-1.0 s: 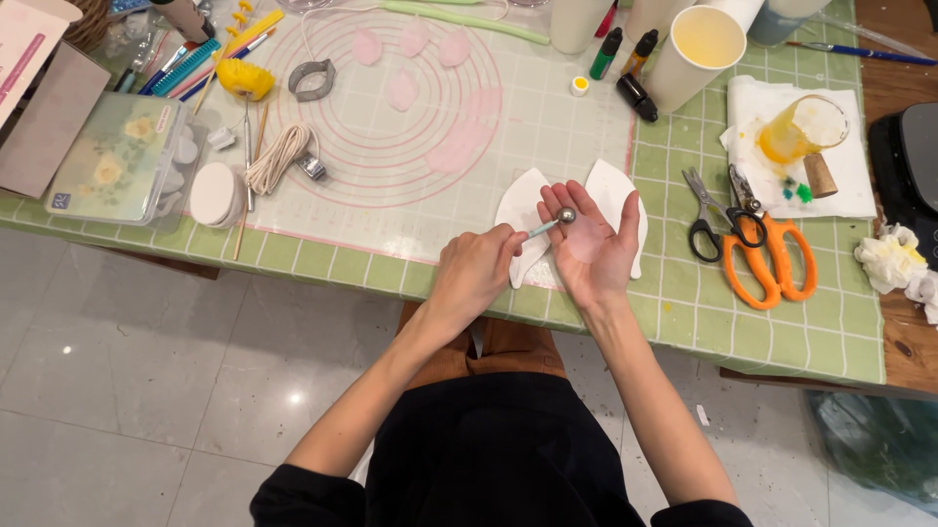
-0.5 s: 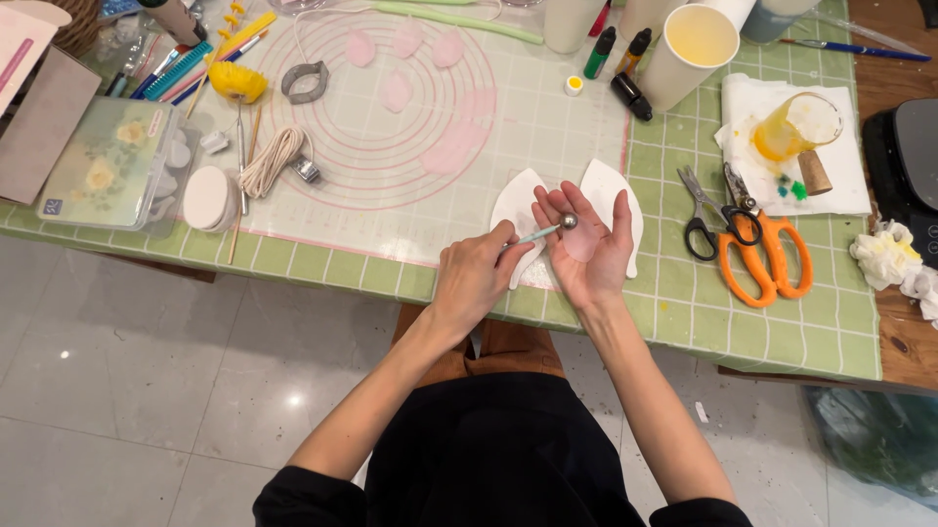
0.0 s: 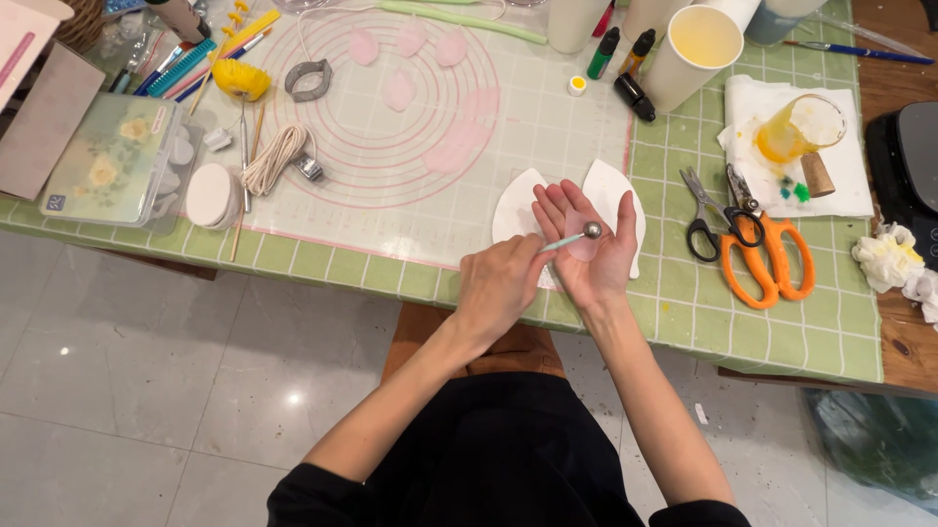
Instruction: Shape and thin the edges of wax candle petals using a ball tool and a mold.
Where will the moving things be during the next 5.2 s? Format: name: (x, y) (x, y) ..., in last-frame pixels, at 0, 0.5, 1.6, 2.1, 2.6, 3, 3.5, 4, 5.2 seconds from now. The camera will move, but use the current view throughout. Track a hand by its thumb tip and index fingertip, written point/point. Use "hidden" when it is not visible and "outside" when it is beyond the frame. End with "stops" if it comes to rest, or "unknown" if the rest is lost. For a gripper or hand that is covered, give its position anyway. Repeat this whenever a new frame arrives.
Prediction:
metal ball tool with pale teal handle: (560, 243) (554, 226) (565, 264) (553, 245) (542, 231) (555, 225) (545, 239) (534, 255) (534, 255)
pink wax petal: (582, 237) (582, 238) (589, 233) (588, 237) (585, 235) (632, 238) (577, 247) (528, 249) (536, 240)
left hand: (552, 250)/(538, 249) (544, 237)/(530, 250) (540, 279)/(545, 278) (541, 251)/(535, 259) (530, 238)/(519, 256) (543, 241)/(543, 207) (561, 221)/(552, 206) (519, 224)/(518, 201) (509, 222)/(520, 211)
right hand: (633, 192)/(562, 185) (632, 193)/(564, 185) (646, 194)/(568, 174) (645, 196)/(568, 177) (633, 196)/(573, 185) (690, 204)/(643, 168) (615, 204)/(572, 169) (539, 205)/(505, 173) (538, 228)/(514, 234)

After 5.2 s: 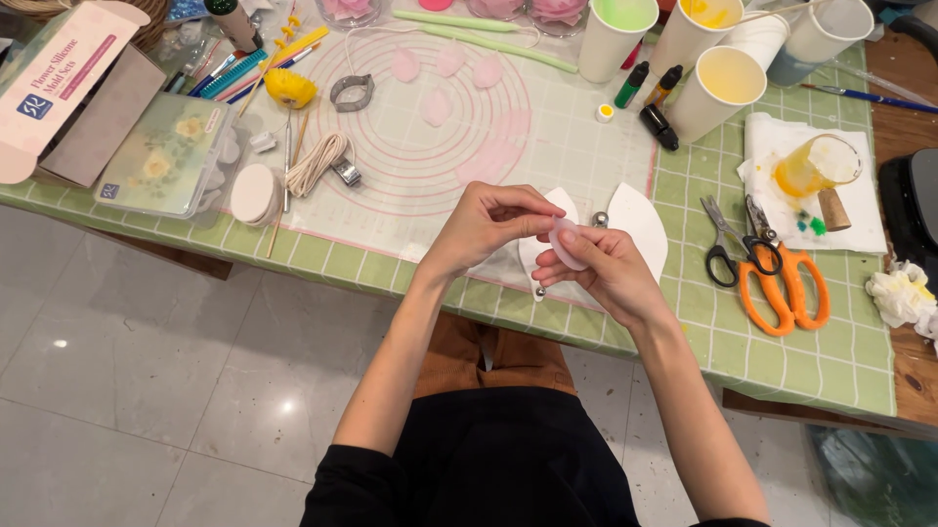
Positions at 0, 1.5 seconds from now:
pink wax petal: (569, 244) (553, 214)
left hand: (545, 225)/(557, 215) (539, 211)/(534, 209)
right hand: (570, 233)/(545, 239) (571, 220)/(565, 207)

